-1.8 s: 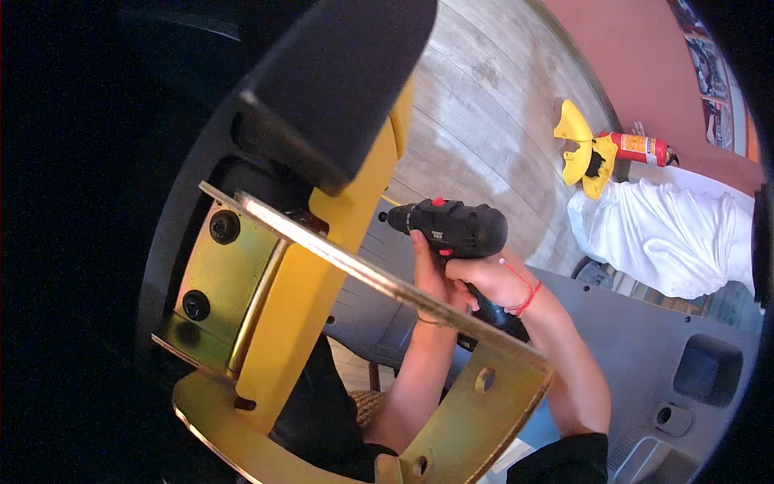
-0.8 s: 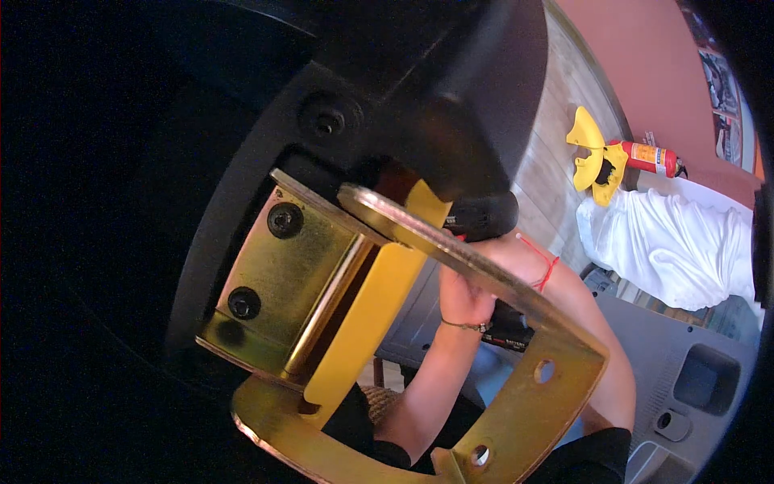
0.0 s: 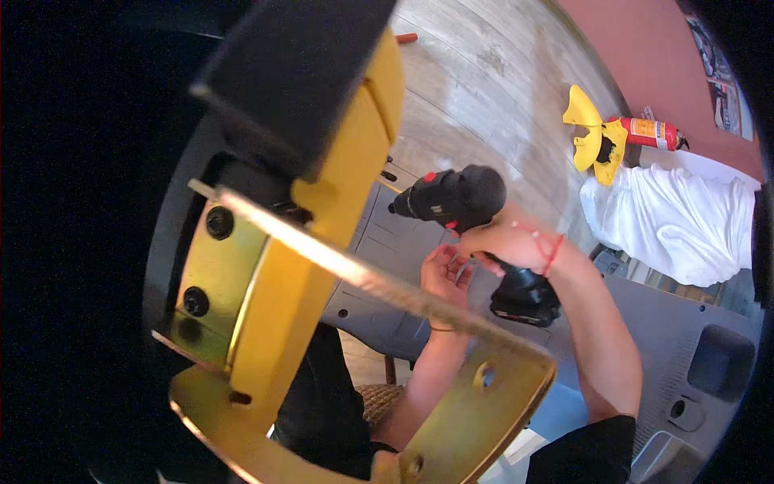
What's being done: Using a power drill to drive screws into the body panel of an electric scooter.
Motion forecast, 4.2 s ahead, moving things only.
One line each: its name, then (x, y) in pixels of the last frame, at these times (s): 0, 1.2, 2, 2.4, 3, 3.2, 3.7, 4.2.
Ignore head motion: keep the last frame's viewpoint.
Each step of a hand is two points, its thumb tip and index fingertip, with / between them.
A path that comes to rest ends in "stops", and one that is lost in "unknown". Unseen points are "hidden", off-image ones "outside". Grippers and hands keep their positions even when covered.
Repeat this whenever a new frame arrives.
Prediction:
black cordless drill: (460, 201) (526, 381) (484, 439) (457, 428) (376, 269) (376, 270) (378, 292) (378, 292)
left hand: (433, 255)/(446, 244) (503, 327)/(510, 317) outside outside/(382, 479) (328, 467)/(331, 462) (332, 463)/(335, 459) outside unknown
right hand: (467, 245)/(474, 248) (488, 389)/(497, 362) (463, 440)/(470, 427) (437, 430)/(442, 426) (373, 302)/(407, 274) (375, 310)/(402, 280) (455, 449)/(475, 437) (458, 419)/(466, 406)

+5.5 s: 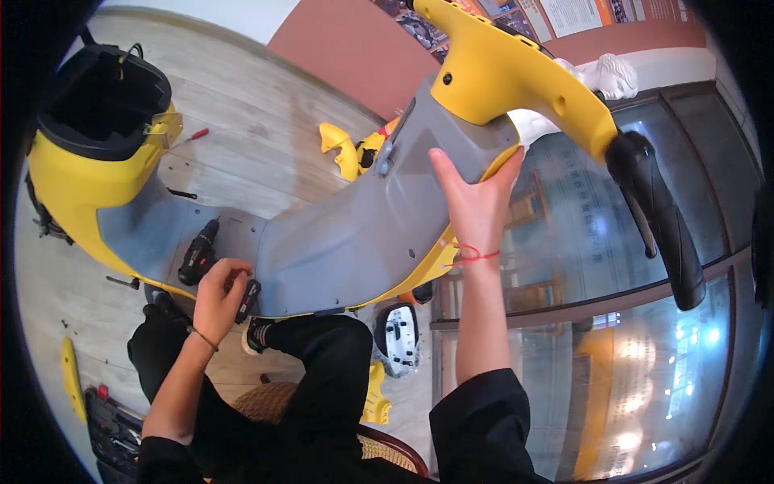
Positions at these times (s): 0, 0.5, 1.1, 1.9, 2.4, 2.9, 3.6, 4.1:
scooter seat with white underside: (398, 338) (398, 338) (398, 338) (398, 338) (398, 338) (398, 338) (398, 338) (376, 344)
left hand: (240, 278)/(245, 271) (270, 251)/(274, 246) (244, 267)/(248, 260) (241, 317)/(241, 304) (227, 345)/(231, 341) (198, 379)/(199, 377) (191, 398)/(188, 394) (219, 391)/(213, 384)
right hand: (442, 161)/(514, 141) (453, 148)/(508, 133) (466, 132)/(494, 127) (465, 131)/(481, 120) unknown

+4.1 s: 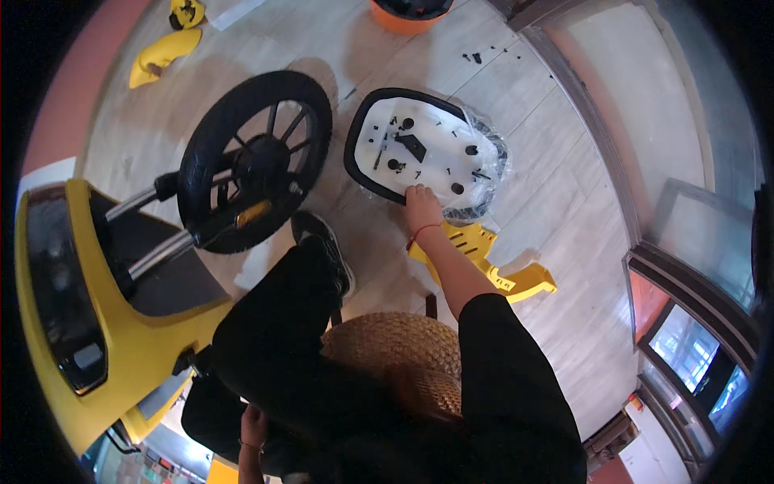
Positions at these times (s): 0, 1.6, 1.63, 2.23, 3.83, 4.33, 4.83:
scooter seat with white underside: (423, 151) (419, 197) stops
left hand: (265, 415)/(263, 408) (287, 385)/(286, 378) (288, 386)/(286, 378) (286, 394)/(285, 386) (308, 388)/(305, 380) (332, 370)/(329, 361) (336, 373)/(330, 362)
right hand: (410, 201)/(412, 195) (419, 197)/(423, 193) (417, 197)/(422, 192) (412, 193)/(415, 190) (412, 157)/(402, 162) unknown

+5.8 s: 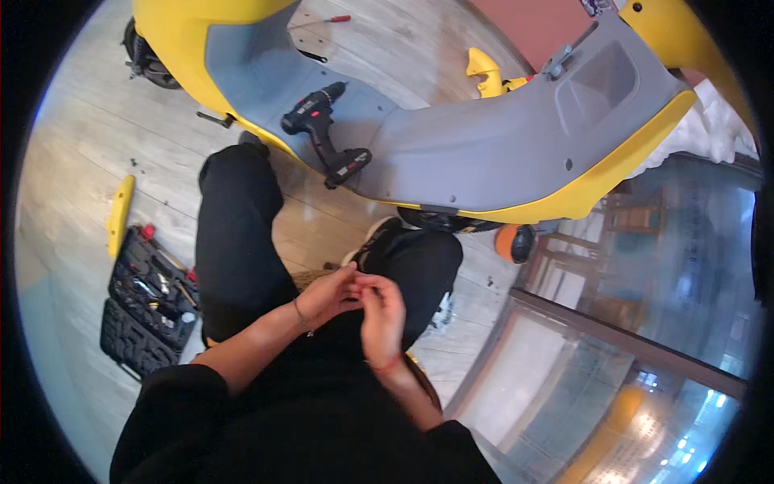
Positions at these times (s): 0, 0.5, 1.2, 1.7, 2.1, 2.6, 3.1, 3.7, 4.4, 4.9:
black cordless drill: (312, 115) (312, 115) (312, 115) (318, 130) (318, 140) (431, 282) (433, 301) (442, 307) (451, 304) (453, 304)
left hand: (352, 267)/(368, 284) (369, 251)/(383, 259) (334, 222)/(344, 222) (311, 79)/(320, 78) (316, 64)/(325, 66) (420, 151)/(423, 155) (448, 161)/(450, 167) (454, 167)/(452, 179) stops
right hand: (366, 286)/(364, 279) (375, 263)/(377, 249) (375, 261)/(382, 240) (307, 148)/(330, 123) (309, 165)/(337, 142) (385, 301)/(400, 275) (392, 321)/(403, 317) (414, 323)/(405, 323) (407, 326)/(412, 308) (417, 328)/(416, 309)

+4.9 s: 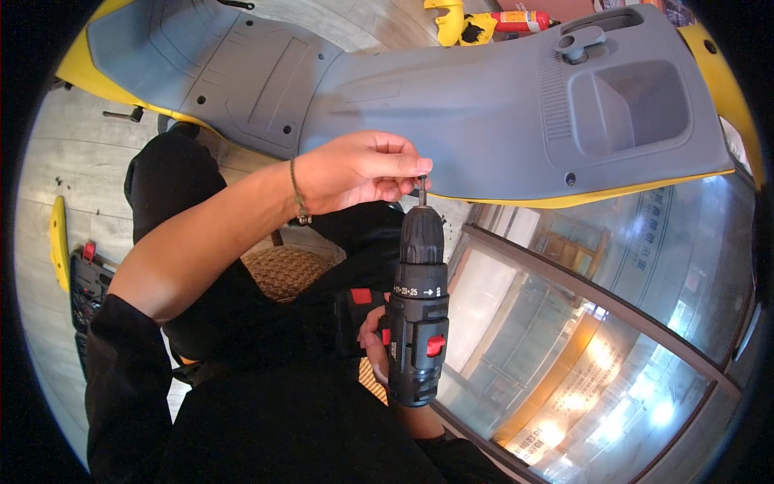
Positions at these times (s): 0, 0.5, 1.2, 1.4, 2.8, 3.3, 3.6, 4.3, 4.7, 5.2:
black cordless drill: (418, 312) (414, 301) (435, 225) (443, 208) (504, 138) (497, 141) (494, 132) (475, 137) (460, 145) (474, 105)
left hand: (425, 164)/(418, 175) (431, 158)/(422, 174) (559, 184)/(536, 202) (566, 177)/(544, 189) (568, 176)/(554, 185) (565, 170)/(544, 181) (565, 167)/(541, 181) (570, 165)/(539, 182) (574, 161)/(544, 180) (480, 40)/(469, 67)
right hand: (381, 331)/(378, 307) (361, 315)/(365, 297) (339, 285)/(395, 238) (341, 263)/(388, 223) (429, 213)/(414, 183) (388, 200)/(398, 175) (365, 176)/(394, 157) (346, 165)/(379, 152) (330, 168)/(369, 155) (341, 141)/(411, 130)

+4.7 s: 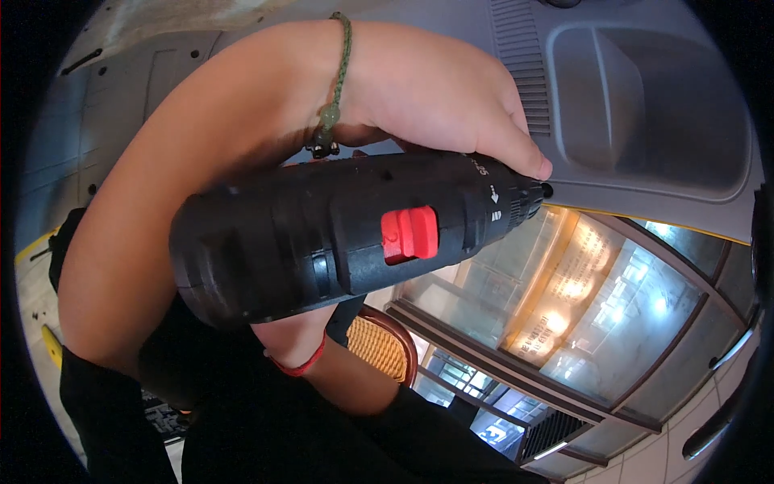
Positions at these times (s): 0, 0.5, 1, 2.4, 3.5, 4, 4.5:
black cordless drill: (357, 236) (347, 206) (355, 163) (371, 163) (357, 172) (372, 200) (354, 169)
left hand: (552, 180)/(505, 188) outside/(352, 51) (143, 167)/(173, 143) (351, 269)/(364, 232) (351, 281)/(374, 249) (359, 293)/(359, 249) (359, 279)/(368, 231)
right hand: (225, 263)/(259, 223) (218, 233)/(295, 176) (214, 207)/(341, 145) (581, 237)/(577, 208) (632, 182)/(627, 133) stops

